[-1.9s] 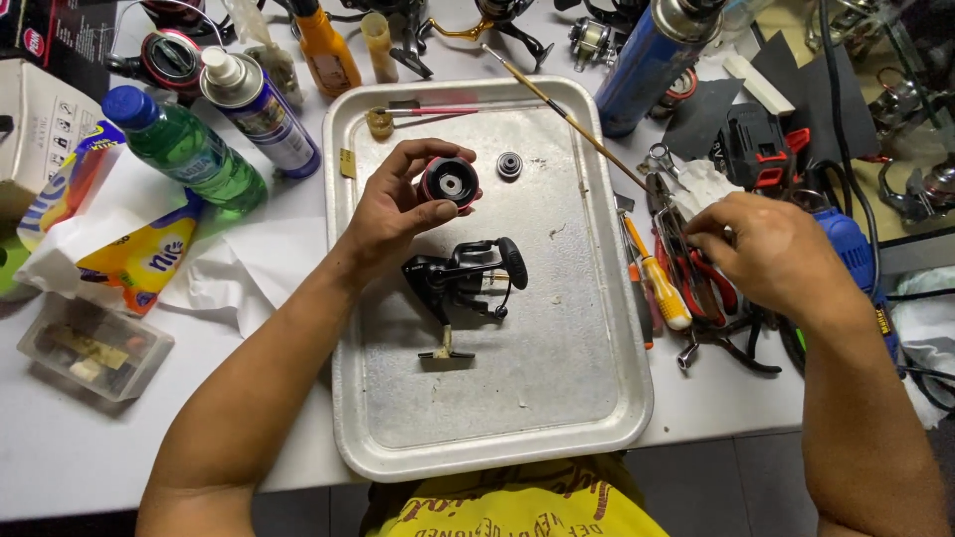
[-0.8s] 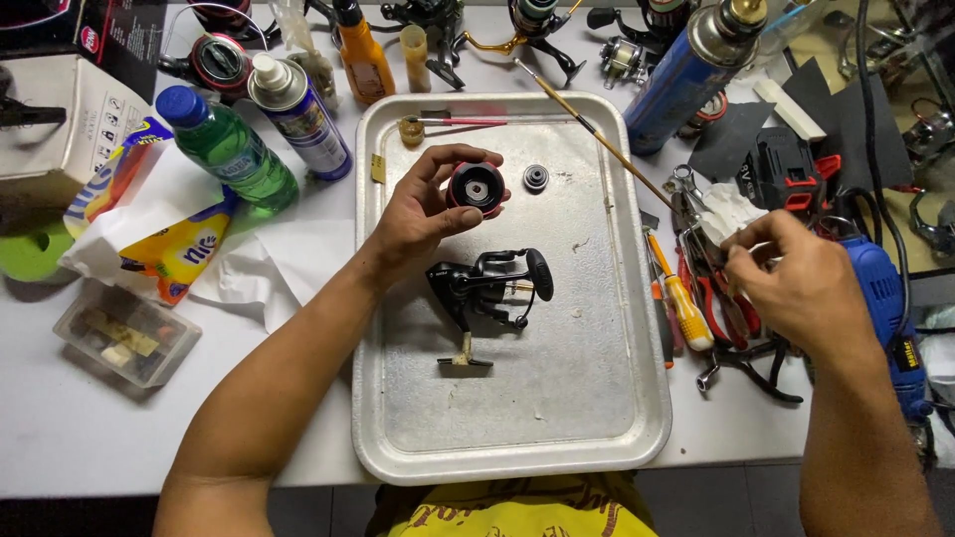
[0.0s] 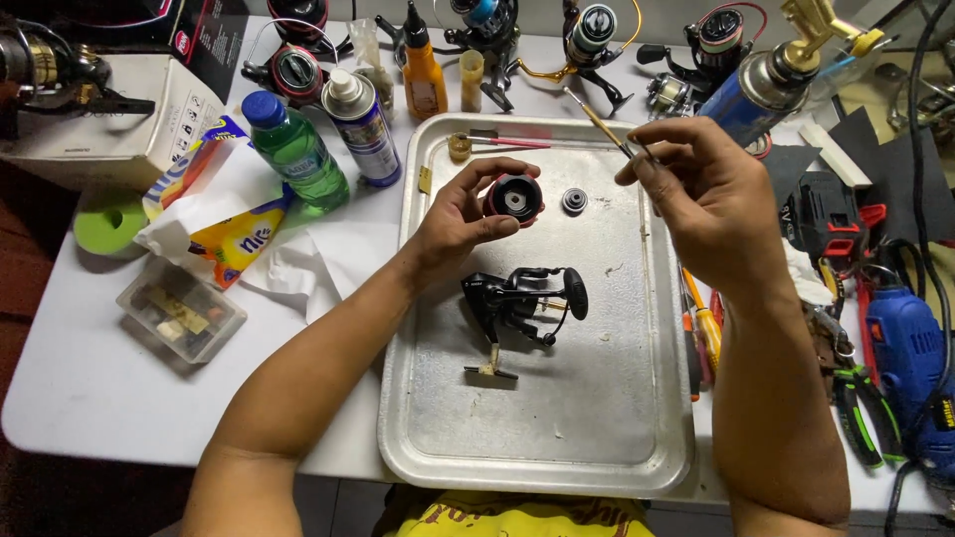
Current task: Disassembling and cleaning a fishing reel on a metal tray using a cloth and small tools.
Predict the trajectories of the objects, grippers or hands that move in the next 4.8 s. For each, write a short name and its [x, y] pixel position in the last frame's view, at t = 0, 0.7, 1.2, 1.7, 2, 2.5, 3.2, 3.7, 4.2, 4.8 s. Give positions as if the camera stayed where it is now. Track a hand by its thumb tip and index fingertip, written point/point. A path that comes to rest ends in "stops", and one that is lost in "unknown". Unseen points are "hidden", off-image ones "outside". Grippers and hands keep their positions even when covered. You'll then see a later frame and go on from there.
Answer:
black and red reel spool: [513, 200] [520, 214] [519, 211] [515, 208] [506, 199] [520, 233] [492, 209] [515, 203] [516, 207] [529, 217]
metal tweezers: [639, 154] [565, 206] [562, 202] [575, 196] [567, 185] [559, 181] [568, 177] [565, 191] [573, 196] [570, 212]
silver metal drag washer: [515, 201] [521, 215] [522, 212] [518, 209] [506, 199] hidden hidden [515, 204] [516, 208] [530, 218]
left hand: [516, 226]/[523, 173] [520, 234]/[534, 178] [522, 236]/[528, 175] [523, 232]/[526, 172] [506, 208]/[519, 169] [536, 203]/[551, 190] [499, 163]/[508, 175] [516, 217]/[507, 157] [521, 227]/[517, 144] [534, 241]/[527, 188]
right hand: [634, 168]/[635, 140] [554, 209]/[548, 192] [557, 198]/[544, 193] [584, 195]/[555, 184] [588, 184]/[559, 170] [571, 185]/[556, 170] [587, 180]/[565, 172] [569, 194]/[568, 178] [565, 218]/[566, 194] [564, 218]/[564, 206]

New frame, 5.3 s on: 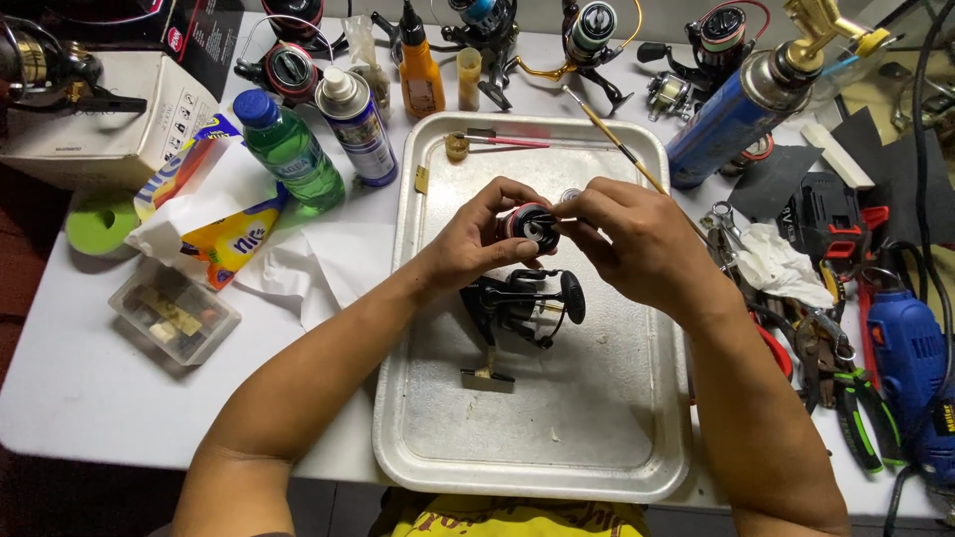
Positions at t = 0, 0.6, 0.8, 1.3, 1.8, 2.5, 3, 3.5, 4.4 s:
black and red reel spool: [530, 228] [532, 225] [530, 227] [535, 235] [533, 229] [525, 223] [527, 223] [522, 217] [510, 201]
silver metal drag washer: [531, 230] [533, 228] [532, 230] [536, 237] [534, 232] [525, 225] [529, 225] [525, 218] [514, 200]
left hand: [534, 246]/[542, 201] [527, 234]/[549, 196] [526, 233]/[550, 196] [527, 230]/[557, 207] [525, 223]/[553, 202] [524, 245]/[532, 192] [535, 254]/[543, 192] [530, 250]/[531, 186] [529, 231]/[511, 174]
right hand: [563, 222]/[559, 220] [567, 220]/[564, 222] [564, 223]/[562, 222] [569, 231]/[570, 226] [568, 228]/[566, 221] [564, 228]/[552, 205] [560, 239]/[553, 223] [554, 240]/[553, 228] [542, 222]/[540, 216]

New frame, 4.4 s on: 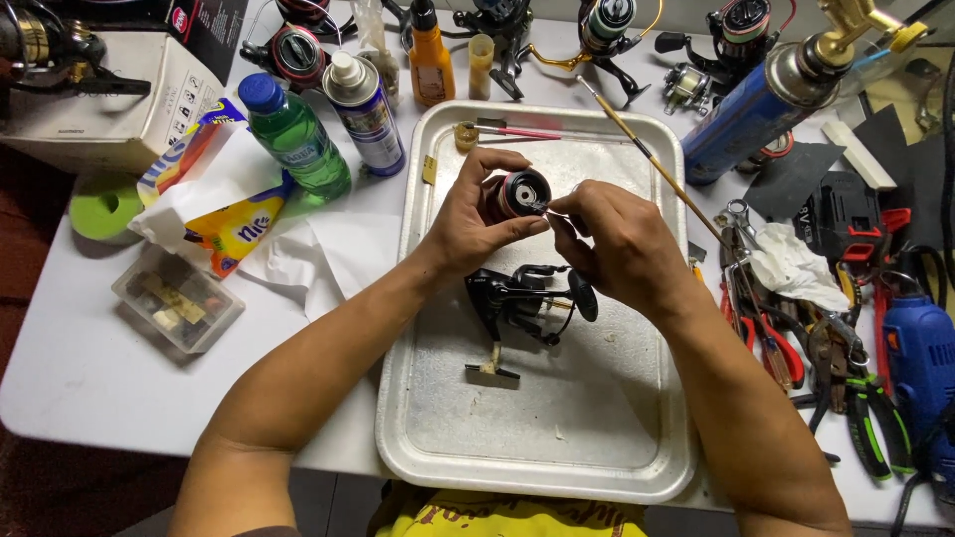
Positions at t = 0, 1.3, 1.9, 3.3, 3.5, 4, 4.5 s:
black and red reel spool: [521, 195] [527, 220] [524, 210] [461, 164] [457, 166] [484, 199] [483, 196]
metal tweezers: [554, 212] [557, 225] [554, 222] [616, 166] [635, 161] [600, 272] [613, 281]
thin wire retaining clip: hidden hidden [535, 223] [608, 162] stops
silver metal drag washer: [525, 194] [529, 220] [523, 212] [458, 163] [455, 165] [483, 201] [480, 198]
left hand: [540, 226]/[523, 167] [518, 208]/[553, 190] [510, 191]/[549, 182] [414, 134]/[480, 135] [416, 132]/[479, 136] [458, 157]/[514, 168] [452, 141]/[512, 166]
right hand: [553, 217]/[552, 211] [568, 223]/[559, 219] [563, 218]/[549, 213] [636, 166]/[635, 166] [642, 167]/[650, 158] [611, 283]/[610, 269] [595, 220]/[597, 175]

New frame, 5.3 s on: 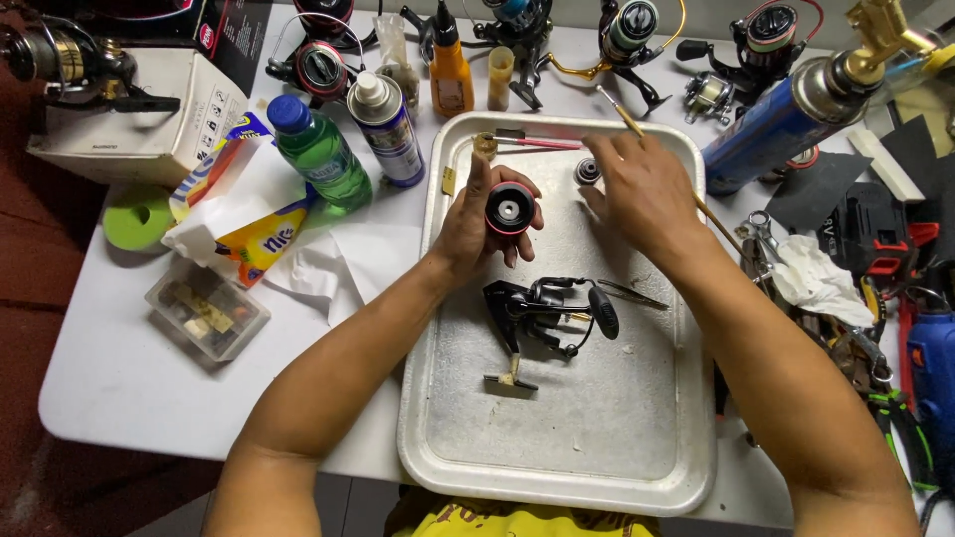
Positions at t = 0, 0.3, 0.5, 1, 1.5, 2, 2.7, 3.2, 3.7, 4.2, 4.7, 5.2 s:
black and red reel spool: [509, 209] [506, 204] [504, 204] [503, 212] [519, 213] [524, 208] [542, 208] [540, 190] [516, 177] [521, 179] [532, 196] [546, 185]
metal tweezers: [633, 294] [616, 288] [622, 288] [652, 241] [615, 142] [594, 160] [585, 190] [593, 191] [586, 245] [740, 239] [804, 180] [568, 205]
silver metal drag washer: [509, 210] [506, 204] [504, 204] [504, 213] [518, 214] [522, 210] [577, 259] [577, 259] [573, 259] hidden hidden hidden
thin gray drag washer: hidden hidden hidden hidden hidden hidden hidden hidden [516, 178] [520, 181] [530, 198] [546, 189]
left hand: [476, 154]/[534, 192] [469, 147]/[535, 190] [466, 150]/[527, 197] [470, 157]/[526, 207] [488, 154]/[541, 201] [504, 149]/[544, 190] [527, 183]/[557, 172] [520, 172]/[545, 153] [496, 155]/[523, 138] [507, 158]/[529, 147] [518, 173]/[547, 165] [527, 179]/[556, 151]
right hand: [591, 192]/[590, 140] [632, 301]/[631, 274] [631, 303]/[641, 286] [654, 262]/[658, 254] [625, 161]/[622, 134] [615, 178]/[598, 149] [603, 201]/[596, 190] [608, 199]/[604, 194] [591, 270]/[583, 252] [726, 254]/[724, 238] [770, 178]/[805, 161] [582, 209]/[585, 201]

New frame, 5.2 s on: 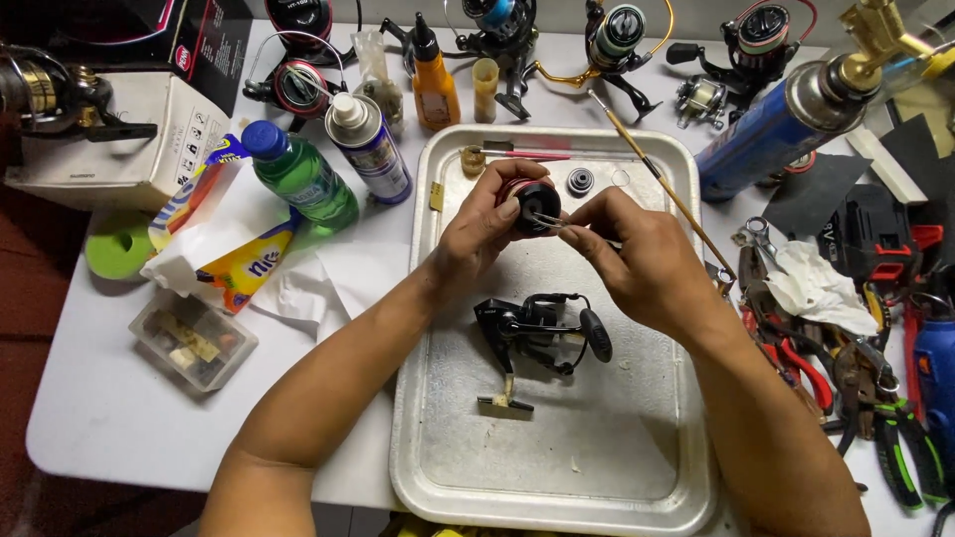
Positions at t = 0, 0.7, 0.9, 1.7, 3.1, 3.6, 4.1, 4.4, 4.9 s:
black and red reel spool: [533, 207] [534, 211] [534, 211] [522, 195] [503, 198] [521, 210] [519, 214] [535, 218] [535, 217]
metal tweezers: [558, 224] [557, 223] [558, 224] [606, 188] [580, 171] [618, 194] [598, 201] [567, 226] [569, 227]
thin gray drag washer: [533, 212] hidden hidden [588, 178] hidden hidden hidden hidden hidden
left hand: [511, 203]/[542, 171] [517, 204]/[542, 174] [519, 204]/[544, 176] [501, 185]/[524, 161] [483, 177]/[510, 152] [504, 189]/[535, 178] [503, 185]/[540, 178] [515, 203]/[545, 181] [515, 209]/[541, 180]
right hand: [571, 231]/[574, 222] [571, 229]/[574, 225] [573, 229]/[572, 229] [618, 194]/[618, 197] [591, 174]/[601, 171] [638, 187]/[620, 220] [616, 197]/[607, 207] [573, 229]/[573, 219] [568, 234]/[572, 224]

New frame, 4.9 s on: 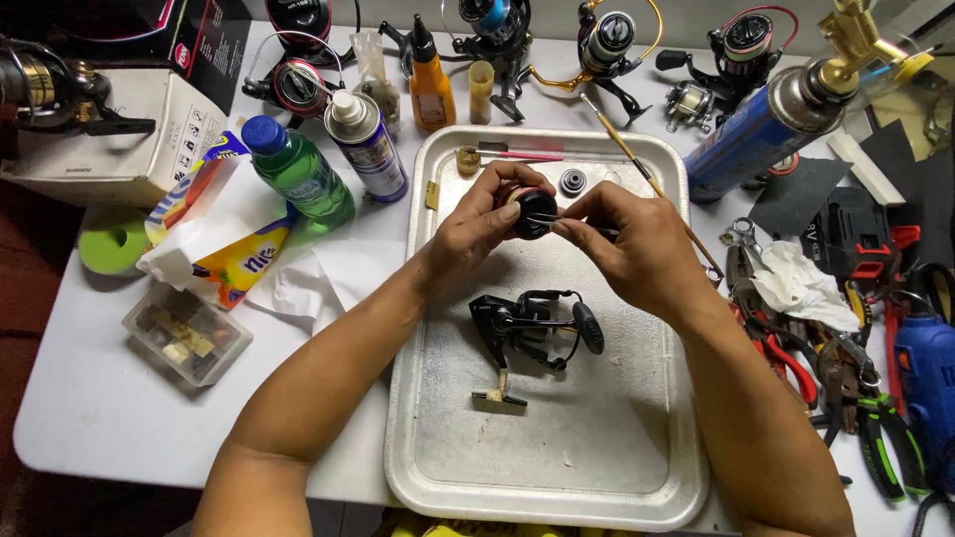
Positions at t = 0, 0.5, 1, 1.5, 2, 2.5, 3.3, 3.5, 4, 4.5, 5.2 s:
black and red reel spool: [531, 212] [533, 214] [532, 213] [533, 213] [531, 211] [530, 205] [530, 203] [530, 203] [530, 206] [528, 205] [474, 165]
metal tweezers: [564, 222] [571, 223] [567, 225] [562, 221] [563, 218] [568, 210] [550, 207] [549, 207] [556, 205] [563, 202] [606, 168]
black drag washer: hidden hidden hidden hidden hidden hidden hidden hidden [538, 204] [539, 197] [581, 162]
left hand: [512, 202]/[537, 176] [515, 204]/[538, 178] [517, 205]/[537, 177] [515, 204]/[537, 177] [515, 202]/[537, 178] [510, 195]/[532, 170] [509, 190]/[530, 169] [508, 189]/[531, 169] [511, 193]/[535, 170] [509, 194]/[536, 173] [445, 148]/[475, 137]
right hand: [563, 229]/[566, 219] [567, 224]/[569, 218] [566, 225]/[570, 218] [566, 222]/[568, 214] [568, 219]/[569, 215] [564, 217]/[572, 204] [555, 214]/[559, 211] [563, 214]/[562, 215] [560, 212]/[566, 206] [564, 204]/[567, 199] [610, 169]/[622, 166]

